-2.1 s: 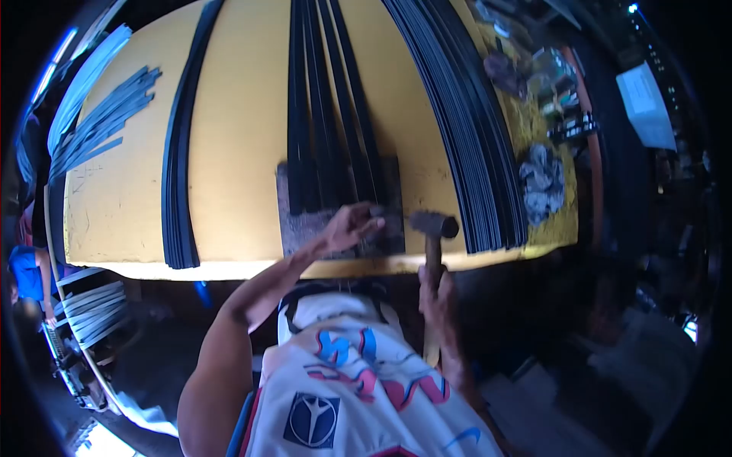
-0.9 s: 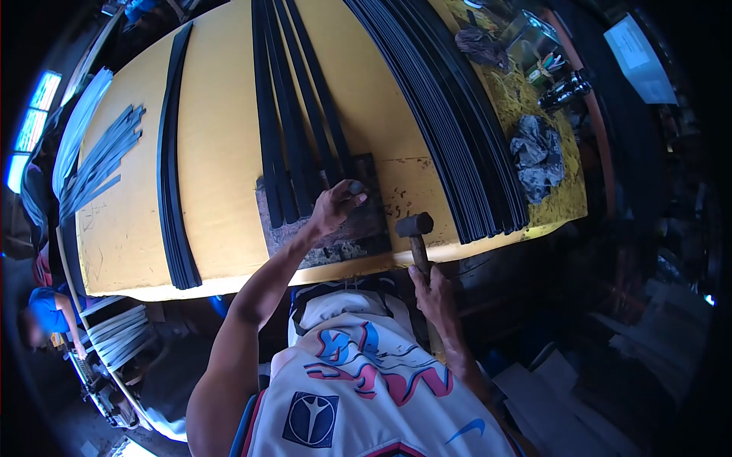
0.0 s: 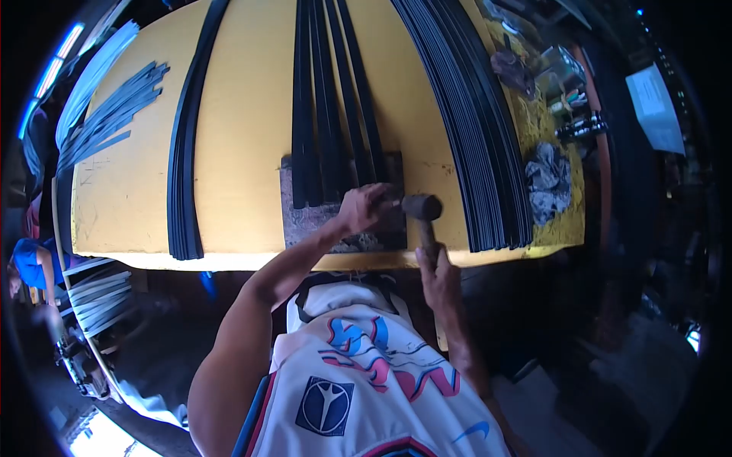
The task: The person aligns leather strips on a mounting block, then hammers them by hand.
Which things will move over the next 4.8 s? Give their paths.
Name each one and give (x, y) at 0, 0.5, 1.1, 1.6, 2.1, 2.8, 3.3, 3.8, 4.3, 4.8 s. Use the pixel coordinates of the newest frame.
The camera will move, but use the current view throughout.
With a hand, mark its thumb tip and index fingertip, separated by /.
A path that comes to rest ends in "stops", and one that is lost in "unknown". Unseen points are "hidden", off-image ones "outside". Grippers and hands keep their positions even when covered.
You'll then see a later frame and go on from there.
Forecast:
wooden-handled hammer: (428, 232) (388, 219) (229, 169) (230, 175) stops
small metal punch: (387, 195) (309, 225) (219, 236) (215, 232) stops
bundle of black leather strips: (332, 94) (332, 94) (332, 94) (326, 79) (325, 74) (325, 78) (322, 75) (326, 63) (329, 80) (403, 181)
left hand: (394, 206)/(391, 189) (317, 231)/(316, 225) (217, 227)/(206, 222) (277, 169)/(273, 159) (310, 152)/(293, 150) (322, 138)/(316, 134) (316, 130)/(320, 135) (315, 119)/(334, 128) (308, 55)/(327, 47) (308, 47)/(332, 39)
right hand: (419, 253)/(427, 253) (388, 241)/(397, 236) (227, 189)/(230, 168) (359, 151)/(366, 146) (361, 144)/(371, 140) (335, 143)/(349, 137) (331, 136)/(338, 134) (320, 140)/(336, 131) (334, 180)/(360, 132) (540, 347)/(545, 317)

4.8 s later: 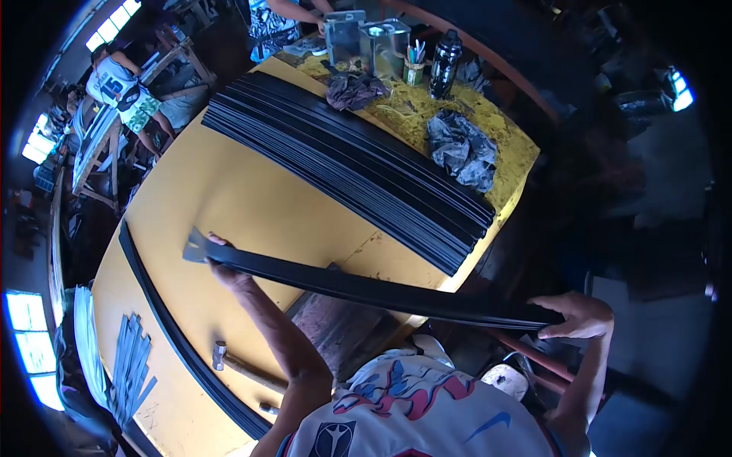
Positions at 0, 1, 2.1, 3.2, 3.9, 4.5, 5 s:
bundle of black leather strips: (349, 287) (329, 208) (340, 214) hidden hidden hidden hidden
bundle of black leather strips: (177, 340) (177, 340) (177, 340) (177, 340) (188, 346) (181, 360) (187, 349)
left hand: (203, 256)/(209, 235) (269, 166)/(250, 170) (349, 210)/(326, 209) (232, 412)/(225, 411) (237, 408)/(230, 412) (217, 419)/(222, 421) (239, 406)/(232, 410)
right hand: (541, 342)/(535, 302) (471, 304)/(474, 292) (440, 296)/(447, 295) (300, 406)/(308, 404) (262, 426)/(265, 421) stops

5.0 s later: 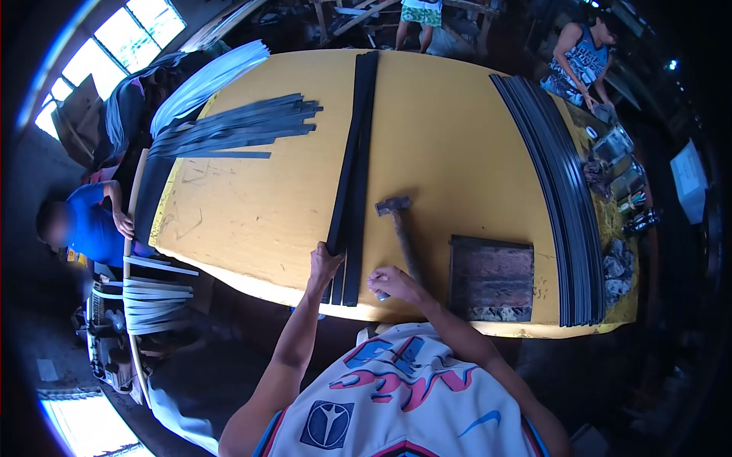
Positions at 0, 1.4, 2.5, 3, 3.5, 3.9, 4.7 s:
bundle of black leather strips: (350, 171) (411, 167) (474, 228) (477, 198) (494, 186) (489, 169) (486, 183)
left hand: (347, 256)/(329, 252) (396, 180)/(425, 191) (397, 88)/(416, 88) (460, 39)/(473, 42) (484, 220)/(475, 211) (497, 245)/(490, 243) (505, 246)/(507, 249)
right hand: (369, 284)/(370, 286) (433, 222)/(425, 218) (532, 365)/(527, 356) (494, 399)/(494, 398) (505, 277)/(500, 274) (495, 233)/(490, 235) (527, 268)/(517, 266)

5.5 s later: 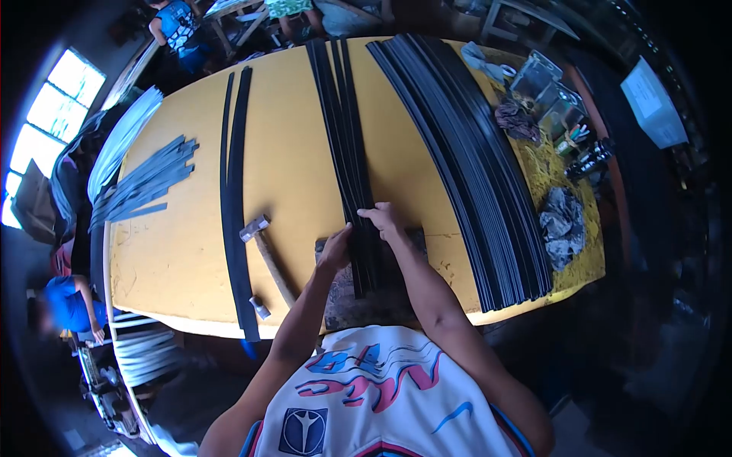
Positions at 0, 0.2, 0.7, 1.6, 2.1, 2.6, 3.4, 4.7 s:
left hand: (351, 223)/(363, 226) (354, 223)/(356, 223) (349, 212)/(347, 215) (350, 222)/(331, 217) (396, 282)/(390, 247) (367, 293)/(351, 251) (340, 294)/(334, 262) (303, 311)/(284, 293)
right hand: (360, 210)/(366, 209) (364, 212)/(372, 205) (365, 207)/(375, 200) (382, 216)/(388, 213) (389, 214)/(391, 213) (399, 211)/(410, 203) (339, 264)/(348, 248) (416, 261)/(419, 256)

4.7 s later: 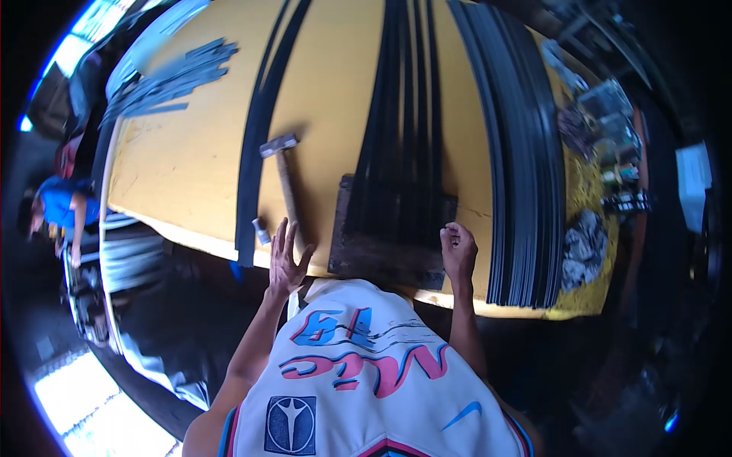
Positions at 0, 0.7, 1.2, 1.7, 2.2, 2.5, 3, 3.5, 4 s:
wooden-handled hammer: (286, 186) (289, 186) (298, 194) (386, 286) stops
small metal punch: (261, 231) (256, 228) (263, 230) (272, 259) (315, 235) (348, 210) (350, 215) stops
left hand: (310, 248)/(295, 223) (268, 228)/(252, 226) (268, 232)/(261, 231) (255, 253)/(265, 252) (308, 222)/(317, 219) (353, 226)/(353, 216) (354, 229)/(354, 220) stops
right hand: (445, 230)/(449, 226) (282, 214)/(296, 177) (292, 217)/(299, 218) (377, 304)/(384, 320) (375, 303)/(387, 303) (367, 303)/(378, 306) stops

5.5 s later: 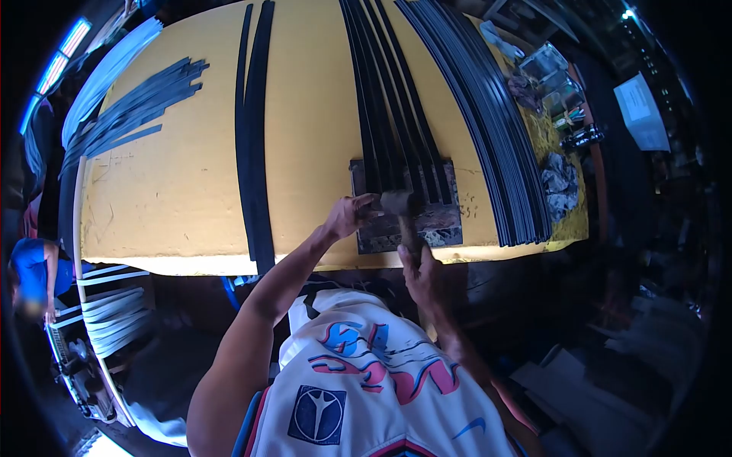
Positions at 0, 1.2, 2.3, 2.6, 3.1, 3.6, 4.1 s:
wooden-handled hammer: (407, 232) (432, 241) (431, 243) (430, 243) (440, 230) (420, 236) (440, 235)
small metal punch: (373, 205) (391, 191) (391, 188) (391, 188) (395, 199) (390, 202) (407, 187)
left hand: (377, 217)/(378, 197) (398, 200)/(397, 194) (399, 198)/(396, 190) (400, 199)/(395, 192) (399, 207)/(397, 193) (396, 221)/(397, 204) (415, 197)/(410, 191)
right hand: (402, 250)/(411, 253) (427, 258)/(432, 263) (427, 258)/(435, 262) (427, 259)/(434, 262) (438, 251)/(439, 257) (418, 248)/(427, 246) (438, 247)/(439, 259)

